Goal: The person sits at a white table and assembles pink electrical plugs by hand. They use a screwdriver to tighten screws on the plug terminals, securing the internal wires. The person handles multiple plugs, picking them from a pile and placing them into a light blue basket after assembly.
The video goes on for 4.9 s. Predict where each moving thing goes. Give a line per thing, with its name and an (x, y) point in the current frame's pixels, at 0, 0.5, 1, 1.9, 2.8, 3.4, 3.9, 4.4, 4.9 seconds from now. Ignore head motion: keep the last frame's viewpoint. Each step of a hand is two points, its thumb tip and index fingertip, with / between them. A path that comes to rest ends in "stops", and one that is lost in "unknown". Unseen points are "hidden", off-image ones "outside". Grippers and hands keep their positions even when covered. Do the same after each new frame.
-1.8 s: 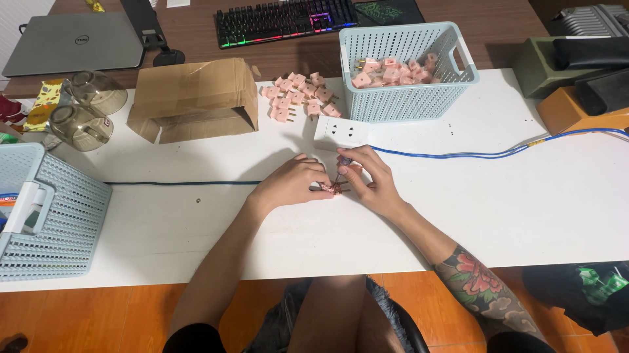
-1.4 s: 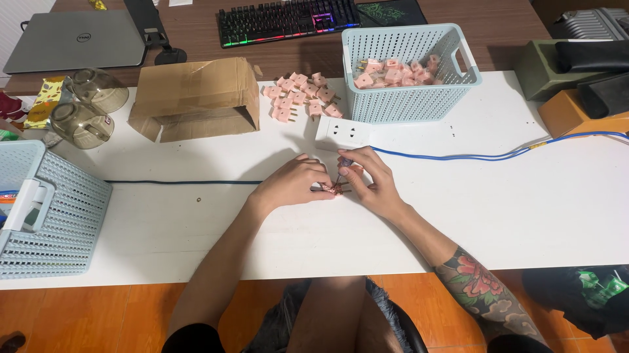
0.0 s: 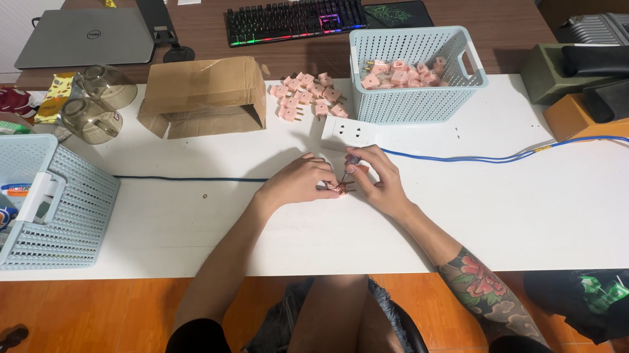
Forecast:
right hand: (348, 168)/(347, 148) (348, 168)/(346, 148) (346, 167)/(346, 146) (349, 171)/(346, 144) (349, 176)/(352, 152) (346, 182)/(349, 161) (344, 178)/(351, 155) (353, 173)/(345, 157) (349, 175)/(345, 158)

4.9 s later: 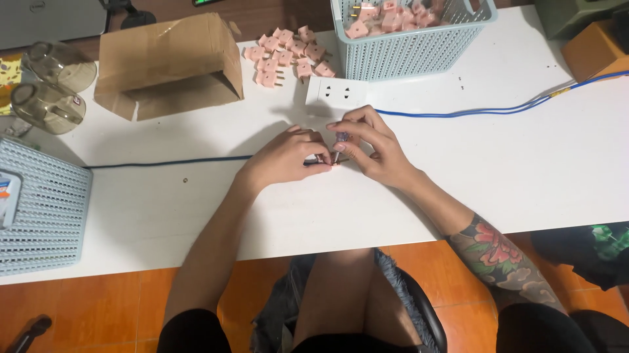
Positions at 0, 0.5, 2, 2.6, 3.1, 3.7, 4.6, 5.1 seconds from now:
clear-handled screwdriver: (341, 142) (341, 142) (341, 137) (337, 144) (338, 143) (340, 140) (367, 108) (350, 128)
left hand: (330, 169)/(324, 163) (329, 168)/(324, 164) (329, 167)/(326, 163) (331, 168)/(324, 165) (331, 168)/(325, 163) (332, 168)/(326, 157) (323, 167)/(315, 150) (323, 168)/(312, 159)
right hand: (337, 143)/(330, 124) (341, 145)/(330, 124) (340, 143)/(333, 120) (334, 150)/(325, 130) (334, 149)/(326, 130) (340, 144)/(330, 120) (365, 112)/(373, 94) (358, 140)/(350, 124)

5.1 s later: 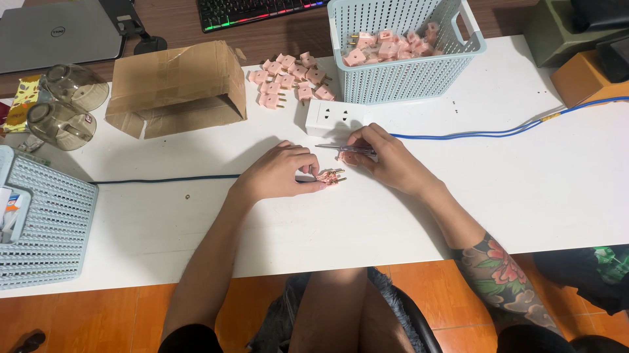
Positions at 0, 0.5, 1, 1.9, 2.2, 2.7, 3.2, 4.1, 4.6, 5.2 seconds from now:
clear-handled screwdriver: (349, 149) (345, 141) (343, 143) (335, 142) (335, 142) (335, 142) (335, 142) (345, 142) (350, 143) (352, 145)
small pink cord clamp: hidden hidden hidden hidden hidden hidden (297, 152) (322, 164) hidden hidden
left hand: (322, 187)/(312, 178) (319, 190)/(310, 183) (314, 189)/(307, 184) (315, 187)/(305, 186) (314, 185)/(305, 186) (313, 184)/(303, 185) (298, 185)/(291, 186) (320, 171)/(320, 155) (330, 183)/(329, 171) (326, 183)/(325, 171)
right hand: (357, 161)/(349, 145) (362, 152)/(351, 140) (359, 150)/(350, 144) (332, 184)/(331, 177) (333, 180)/(334, 172) (329, 188)/(332, 164) (329, 184)/(335, 166) (339, 156)/(342, 147) (352, 142)/(354, 138) (357, 152)/(361, 144)

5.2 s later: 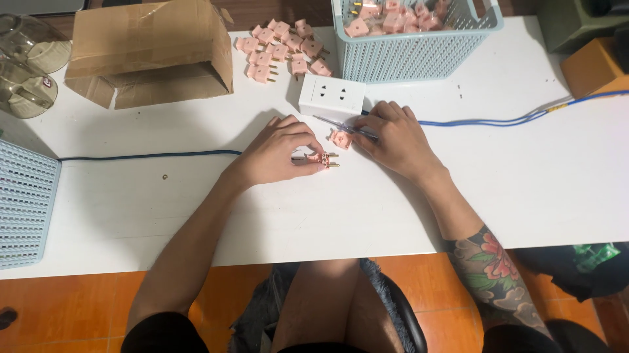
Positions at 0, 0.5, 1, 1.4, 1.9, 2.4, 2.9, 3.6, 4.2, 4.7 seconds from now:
clear-handled screwdriver: (349, 128) (356, 127) (371, 111) (352, 132) (346, 139) (346, 138) (343, 141) (335, 148) stops
left hand: (320, 168)/(319, 155) (320, 168)/(319, 156) (328, 173)/(325, 161) stops
right hand: (354, 136)/(359, 128) (359, 136)/(363, 123) (374, 108)/(373, 88) (358, 130)/(354, 98) (352, 138)/(343, 108) (350, 138)/(341, 109) (347, 146)/(347, 118) (340, 147)/(333, 127) (342, 147)/(330, 130) (337, 151)/(333, 131)

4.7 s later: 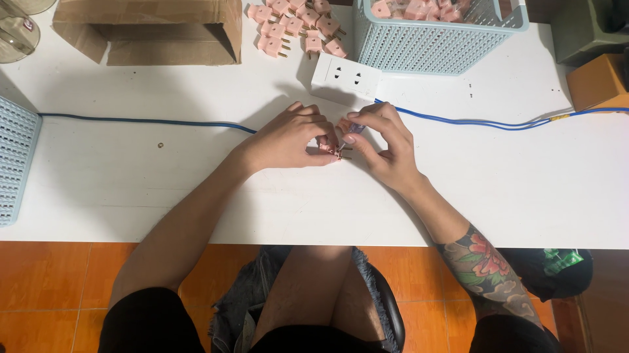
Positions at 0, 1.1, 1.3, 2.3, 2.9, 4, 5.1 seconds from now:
clear-handled screwdriver: (351, 134) (350, 134) (348, 136) hidden (361, 147) stops
pink plug cover: (344, 126) (344, 126) (345, 125) (348, 125) (339, 136) (330, 151) (331, 152)
left hand: (336, 160)/(327, 150) (336, 159)/(329, 149) (338, 160)/(327, 150) (322, 133)/(326, 115) (335, 136)/(325, 133) (280, 100)/(272, 104) (289, 112)/(283, 109)
right hand: (351, 136)/(350, 115) (348, 138)/(350, 118) (347, 139)/(344, 120) (345, 134)/(358, 121) (338, 140)/(342, 128) (331, 161)/(336, 145) (338, 165)/(341, 143)

